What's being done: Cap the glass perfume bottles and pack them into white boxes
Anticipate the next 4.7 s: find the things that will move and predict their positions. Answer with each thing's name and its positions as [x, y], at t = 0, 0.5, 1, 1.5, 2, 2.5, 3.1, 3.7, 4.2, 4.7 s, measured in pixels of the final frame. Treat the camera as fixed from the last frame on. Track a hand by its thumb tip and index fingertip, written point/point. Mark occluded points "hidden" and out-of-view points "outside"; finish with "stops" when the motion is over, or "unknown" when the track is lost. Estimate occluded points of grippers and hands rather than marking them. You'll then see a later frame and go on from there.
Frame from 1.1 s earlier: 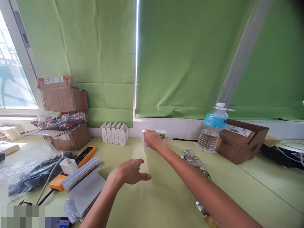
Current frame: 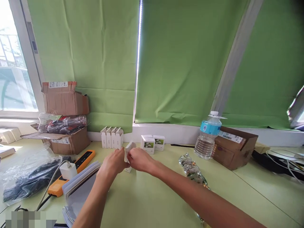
white perfume box: [129, 155] [146, 177] [149, 177] [149, 177] [149, 177] [149, 177] [149, 177] [149, 177] hidden hidden
white cardboard insert: hidden hidden hidden hidden hidden [91, 194] [94, 186] [109, 178] [156, 184] [160, 174]
left hand: [127, 165]/[125, 157] [141, 178]/[141, 169] [117, 164]/[119, 160] [93, 175]/[95, 172] [95, 179]/[96, 173] [96, 177]/[98, 173] [95, 163]/[95, 166] [105, 150]/[100, 158] [151, 170]/[147, 155] [156, 170]/[151, 156]
right hand: [131, 159]/[131, 165] [155, 181]/[147, 179] outside [165, 217]/[159, 223] [166, 221]/[159, 227] [166, 225]/outside [167, 224]/outside [166, 218]/[163, 227] [164, 195]/[156, 187] [175, 176]/[161, 175]

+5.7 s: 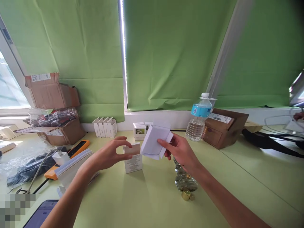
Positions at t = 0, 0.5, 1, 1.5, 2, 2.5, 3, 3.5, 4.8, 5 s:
white perfume box: [133, 160] [143, 169] [145, 170] [146, 166] [145, 167] [145, 167] stops
white cardboard insert: [156, 142] [149, 145] [149, 146] [147, 150] [145, 153] [144, 158] stops
round glass perfume bottle: [186, 184] [186, 184] [186, 184] [186, 184] [186, 184] [186, 184] [186, 184] [186, 184] [171, 189] [170, 188]
left hand: [132, 155]/[132, 149] [142, 165]/[146, 156] [142, 156]/[148, 155] [144, 156]/[148, 150] [141, 155]/[144, 152] [142, 158]/[141, 156] [163, 175]/[161, 170] [174, 192]/[175, 180] [172, 193]/[167, 193] [172, 193]/[167, 192]
right hand: [159, 139]/[160, 142] [154, 146]/[152, 142] [154, 148]/[153, 147] [153, 148]/[151, 146] [151, 159]/[147, 159] [163, 150]/[156, 147] [200, 184]/[203, 197] [200, 190]/[188, 181] [177, 180]/[169, 181] [177, 181]/[169, 181]

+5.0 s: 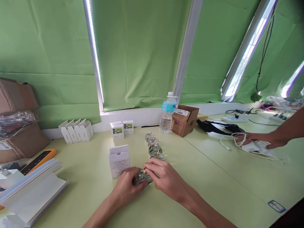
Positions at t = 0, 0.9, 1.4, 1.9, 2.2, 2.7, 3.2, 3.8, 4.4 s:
gold bottle cap: hidden hidden hidden hidden hidden [158, 181] [149, 168] [145, 170] [146, 169]
left hand: [146, 182]/[141, 183] [146, 183]/[142, 182] [144, 182]/[141, 183] [144, 182]/[141, 183] [145, 182]/[141, 183] [146, 182]/[142, 183] [146, 182]/[141, 183] [147, 186]/[144, 179] [115, 160]/[115, 152]
right hand: [148, 170]/[142, 172] [149, 171]/[144, 174] [151, 174]/[142, 170] [151, 173]/[142, 170] [145, 171]/[144, 168] [161, 184]/[161, 186] [149, 171]/[143, 165] [148, 172]/[143, 170] [147, 177]/[147, 177]

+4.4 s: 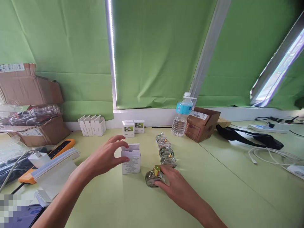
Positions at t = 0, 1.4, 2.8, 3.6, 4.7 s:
round glass perfume bottle: [155, 179] [137, 149] hidden hidden hidden
gold bottle cap: [157, 170] [142, 141] hidden hidden hidden
left hand: [128, 157]/[128, 149] [131, 160]/[129, 161] [131, 158]/[133, 153] [133, 157]/[136, 156] [131, 150]/[132, 148]
right hand: [158, 179]/[158, 178] [138, 150]/[138, 146] [135, 149]/[131, 149] [131, 156]/[132, 160] [140, 155]/[140, 156]

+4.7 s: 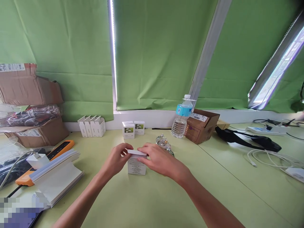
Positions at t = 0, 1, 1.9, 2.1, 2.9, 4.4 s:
white perfume box: [137, 164] [137, 164] [139, 166] [138, 162] [140, 130] [140, 129]
white perfume box: [101, 127] [101, 127] [101, 127] [101, 127] [101, 127] [107, 143]
left hand: [132, 152]/[133, 150] [134, 155]/[137, 155] [135, 171]/[138, 169] [129, 159]/[130, 156] [124, 167]/[123, 157] [62, 143]/[61, 143]

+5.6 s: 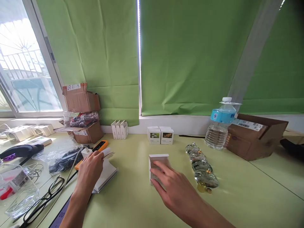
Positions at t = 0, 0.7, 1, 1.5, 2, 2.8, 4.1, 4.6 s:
white perfume box: [158, 168] [165, 167] [165, 167] [165, 167] [165, 167] [166, 176] [166, 176] [165, 173]
white cardboard insert: [104, 171] [117, 158] [133, 158] [154, 163] [165, 156] [168, 153] [162, 164] [163, 164]
left hand: [103, 159]/[105, 161] [106, 151]/[103, 149] [116, 155]/[113, 152] [143, 176]/[143, 160] [151, 178]/[151, 165] [160, 171]/[156, 163] [159, 173]/[154, 159] [159, 177]/[157, 164]
right hand: [155, 180]/[150, 175] [160, 171]/[155, 173] [153, 191]/[148, 180] [159, 193]/[148, 162] [167, 159]/[167, 159] [173, 152]/[170, 148] [169, 170]/[164, 166] [211, 163]/[204, 163]

